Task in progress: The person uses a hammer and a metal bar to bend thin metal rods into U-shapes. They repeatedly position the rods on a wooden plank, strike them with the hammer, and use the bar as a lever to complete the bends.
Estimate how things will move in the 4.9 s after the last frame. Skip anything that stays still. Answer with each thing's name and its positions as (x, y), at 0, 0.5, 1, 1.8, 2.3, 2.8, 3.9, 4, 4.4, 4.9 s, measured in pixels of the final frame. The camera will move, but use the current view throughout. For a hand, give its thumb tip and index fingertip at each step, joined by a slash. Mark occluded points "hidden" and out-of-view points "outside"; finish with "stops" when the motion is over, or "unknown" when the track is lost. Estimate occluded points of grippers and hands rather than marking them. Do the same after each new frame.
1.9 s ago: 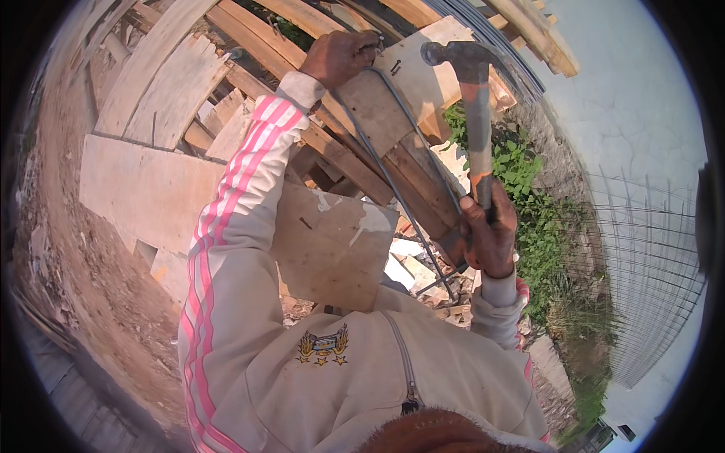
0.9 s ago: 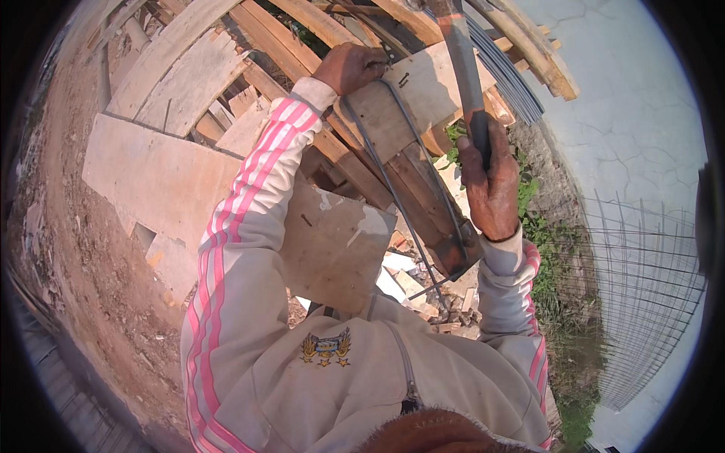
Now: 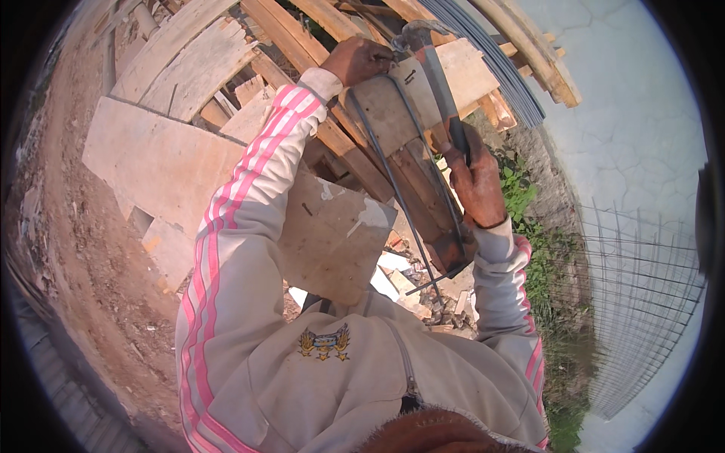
claw hammer with orange and black handle: (442, 93) (447, 93) (445, 93) (475, 95) (492, 91) (504, 98) (456, 94) (468, 93) (438, 107) (450, 99)
right hand: (451, 146)/(451, 127) (452, 147)/(455, 128) (451, 145)/(453, 126) (465, 155)/(467, 139) (471, 151)/(480, 132) (474, 146)/(484, 128) (458, 145)/(464, 132) (457, 145)/(465, 130) (449, 150)/(452, 136) (449, 149)/(453, 135)

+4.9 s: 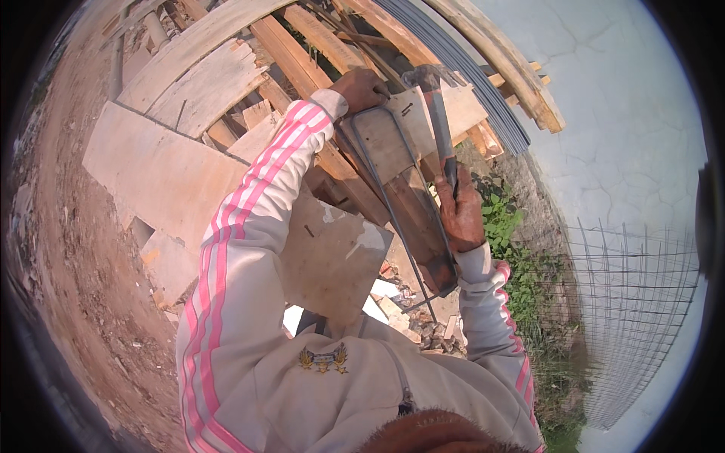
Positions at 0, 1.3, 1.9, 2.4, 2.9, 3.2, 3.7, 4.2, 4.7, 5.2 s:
claw hammer with orange and black handle: (441, 130) (207, 201) stops
thin metal rod bent into a rectangular loop: (407, 206) (404, 203) (390, 198) (402, 218) (411, 204) (411, 197) (463, 190) (417, 224) (412, 222) (419, 216)
left hand: (381, 99)/(383, 92) (410, 149)/(388, 110) (400, 144)/(385, 94) (399, 157)/(397, 116) (342, 257)/(346, 232) (333, 255)/(337, 229) (255, 230)/(254, 193) (410, 300)/(410, 302) (416, 294)/(418, 290) (420, 266)/(424, 264)
right hand: (441, 175)/(445, 163) (461, 295)/(468, 284) (447, 310)/(445, 302) (404, 346)/(405, 337) (431, 284)/(421, 291) (434, 285)/(427, 290) (481, 302)/(487, 302) (448, 305)/(457, 294) (467, 292)/(477, 280) (467, 272)/(471, 264)

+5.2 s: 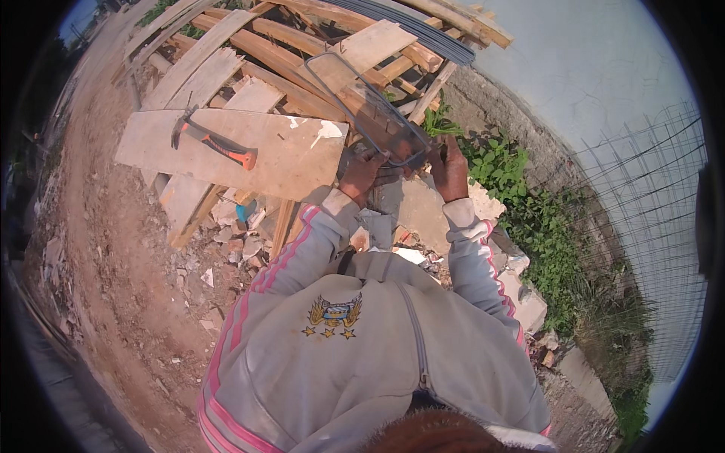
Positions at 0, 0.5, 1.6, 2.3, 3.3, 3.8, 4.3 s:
thin metal rod bent into a rectangular loop: (367, 109) (371, 112) (369, 117) (359, 123) (372, 136) (369, 127) (368, 112)
long metal bending bar with blue hooked tip: hidden hidden hidden hidden hidden (379, 275) (454, 259)
left hand: (386, 153)/(393, 156) (365, 152)/(359, 154) (378, 109)/(358, 75) (370, 105)/(346, 67) (382, 112)/(352, 74) (373, 113)/(351, 68) (375, 101)/(354, 69)
right hand: (431, 146)/(434, 141) (428, 167)/(433, 166) (436, 177)/(440, 179) (419, 252)/(412, 259) (336, 176)/(337, 179) (375, 284)/(376, 287) (438, 328)/(440, 329)

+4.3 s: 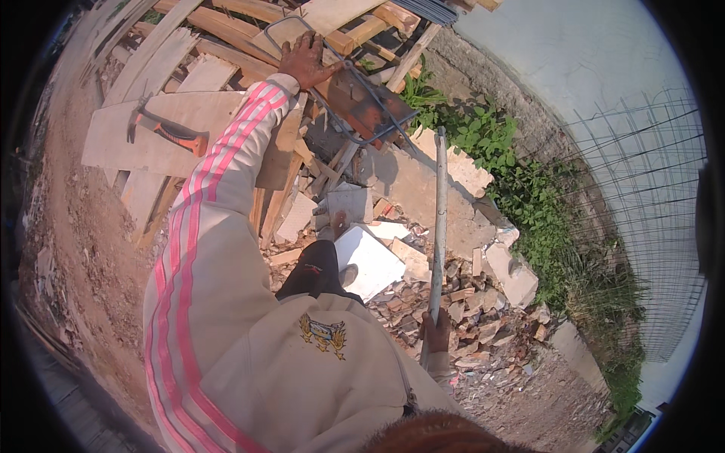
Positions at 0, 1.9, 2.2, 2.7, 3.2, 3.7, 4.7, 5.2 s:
thin metal rod bent into a rectangular loop: (334, 79) (335, 87) (336, 88) (331, 86) (334, 88) (334, 89) (347, 91) (337, 79)
long metal bending bar with blue hooked tip: (438, 238) (480, 160) (482, 157) (491, 156) (492, 150) (492, 145) (466, 206) (452, 228)
left hand: (341, 66)/(317, 34) (373, 148)/(364, 140) (369, 144)/(362, 132) (369, 116)/(361, 94) (369, 119)/(364, 99) (368, 118)/(365, 96) (380, 121)/(379, 102) (387, 120)/(385, 99)
right hand: (423, 314)/(426, 315) (528, 194)/(534, 189) (530, 184)/(536, 180) (531, 173)/(536, 166) (536, 165)/(542, 156) (531, 158)/(535, 150) (489, 247)/(498, 242) (451, 301)/(468, 299)

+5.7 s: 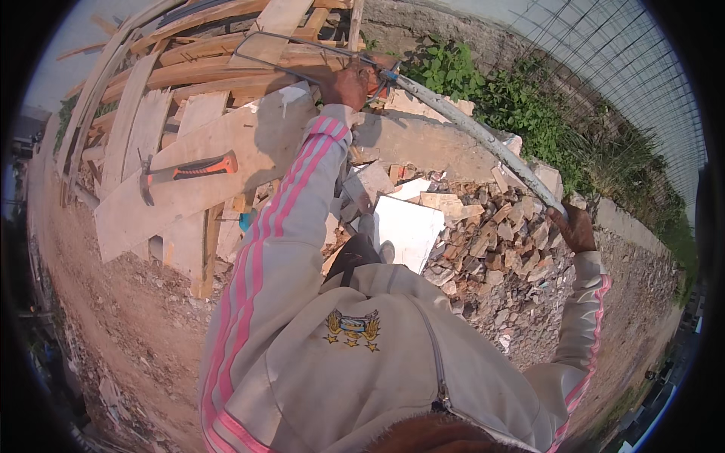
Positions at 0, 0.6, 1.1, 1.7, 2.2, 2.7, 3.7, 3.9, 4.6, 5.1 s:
thin metal rod bent into a rectangular loop: (306, 59) (305, 56) (306, 58) (309, 55) (314, 60) (400, 9) outside outside (429, 159) (396, 153)
long metal bending bar with blue hooked tip: (489, 138) (495, 148) (457, 177) (473, 165) (477, 151) (570, 169) (595, 160) (601, 127) (525, 121) (454, 121)
left hand: (365, 73)/(359, 71) (377, 74)/(369, 69) (375, 74)/(370, 71) (378, 72)/(370, 64) (385, 94)/(373, 83) (417, 8)/(392, 4) unknown
right hand: (550, 209)/(558, 214) (548, 222)/(562, 219) (476, 268)/(489, 276) (503, 253)/(516, 255) (486, 259)/(485, 258) (511, 282)/(505, 277) (509, 201)/(516, 212) (519, 176)/(526, 183) (455, 165)/(456, 145) (421, 119)/(430, 125)

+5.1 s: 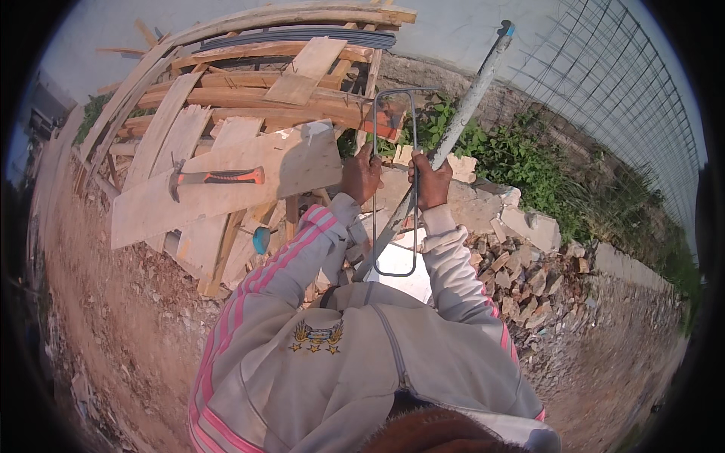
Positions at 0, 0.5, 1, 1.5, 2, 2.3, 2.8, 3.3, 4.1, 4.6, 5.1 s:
thin metal rod bent into a rectangular loop: (394, 181) (370, 184) (357, 186) (354, 185) (351, 175) (351, 171) (356, 165) (353, 169) (351, 166) stops
long metal bending bar with blue hooked tip: (442, 153) (405, 163) (398, 167) (394, 169) (395, 166) (445, 148) (471, 126) (469, 126) (452, 112) (457, 119) (464, 119)
left hand: (378, 157)/(373, 143) (356, 151)/(350, 138) (358, 131)/(352, 121) (358, 129)/(350, 125) (351, 125)/(347, 116) (350, 128)/(347, 115) (353, 125)/(348, 112) (350, 128)/(347, 114) (350, 127)/(346, 116) (354, 124)/(347, 115) (352, 121)/(346, 109)
right hand: (415, 152)/(423, 157) (392, 151)/(392, 155) (385, 156)/(385, 158) (379, 158)/(381, 163) (376, 167)/(379, 171) (425, 153)/(431, 155) (492, 163)/(497, 161) (494, 128)/(496, 120) (473, 97)/(472, 91) (479, 107)/(476, 101) (486, 110)/(482, 103)

